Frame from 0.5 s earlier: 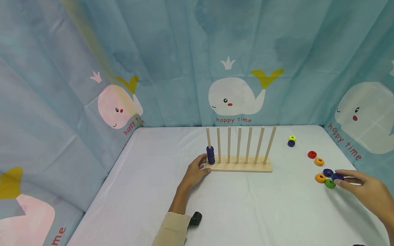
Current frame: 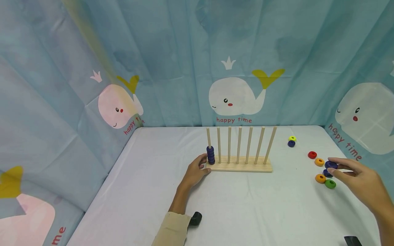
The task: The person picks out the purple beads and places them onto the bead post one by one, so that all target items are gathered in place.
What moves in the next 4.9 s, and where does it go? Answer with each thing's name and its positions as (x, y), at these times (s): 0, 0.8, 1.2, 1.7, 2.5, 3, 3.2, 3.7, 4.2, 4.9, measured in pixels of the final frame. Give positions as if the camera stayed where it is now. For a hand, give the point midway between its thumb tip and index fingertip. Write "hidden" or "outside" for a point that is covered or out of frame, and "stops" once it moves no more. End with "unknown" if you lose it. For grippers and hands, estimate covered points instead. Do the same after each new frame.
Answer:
purple bead: (331, 165) (313, 153) (305, 143) (293, 137) (270, 131) (256, 128) (250, 128) (236, 126) (225, 125) (216, 124)
right hand: (330, 166) (311, 153) (303, 145) (292, 139) (269, 134) (253, 130) (247, 130) (233, 128) (221, 126) (212, 123)

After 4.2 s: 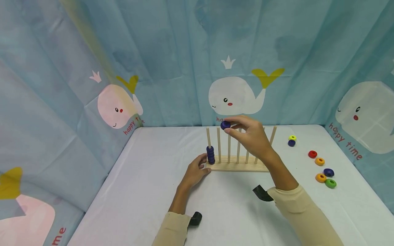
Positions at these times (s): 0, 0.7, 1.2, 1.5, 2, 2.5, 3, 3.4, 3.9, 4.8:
purple bead: (225, 125) (216, 123) (210, 124) (208, 125) (210, 145) stops
right hand: (221, 126) (212, 123) (206, 124) (205, 124) (206, 126) (213, 123) (227, 126) (242, 131) (260, 136) (289, 146)

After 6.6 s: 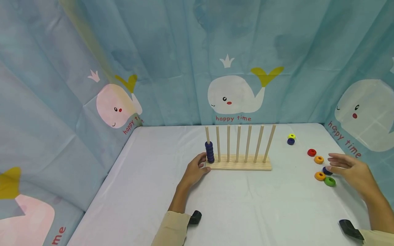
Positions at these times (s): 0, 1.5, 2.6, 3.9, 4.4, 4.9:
purple bead: (327, 171) (327, 165) (322, 158) (304, 140) (294, 135) (285, 129)
right hand: (329, 159) (328, 163) (321, 157) (303, 140) (294, 135) (284, 130)

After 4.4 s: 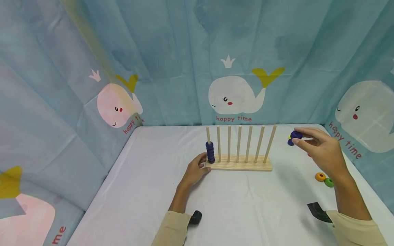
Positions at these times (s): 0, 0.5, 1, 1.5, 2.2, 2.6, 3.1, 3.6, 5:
purple bead: (296, 135) (287, 130) (273, 124) (256, 120) (234, 121) (226, 120) (216, 121) (210, 123) (207, 125)
right hand: (294, 136) (285, 130) (271, 126) (253, 121) (230, 122) (222, 121) (212, 122) (206, 123) (203, 125)

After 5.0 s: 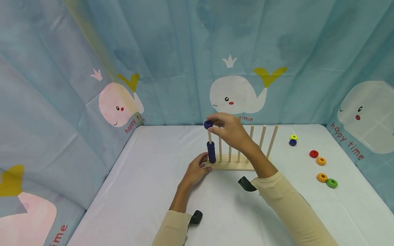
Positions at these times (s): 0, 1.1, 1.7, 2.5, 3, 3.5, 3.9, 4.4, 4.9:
purple bead: (208, 124) (210, 140) stops
right hand: (205, 125) (212, 124) (227, 120) (258, 113) (277, 117) (289, 124) (289, 128) (291, 133) (293, 137)

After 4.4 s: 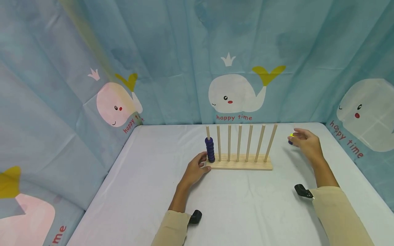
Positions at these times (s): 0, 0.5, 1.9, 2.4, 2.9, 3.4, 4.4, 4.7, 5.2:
purple bead: (291, 142) (291, 142) (289, 143) (290, 142) (291, 138) (290, 127) (281, 114) (275, 112) (262, 113)
right hand: (291, 132) (292, 136) (288, 141) (290, 140) (290, 134) (290, 124) (280, 112) (274, 111) (260, 113)

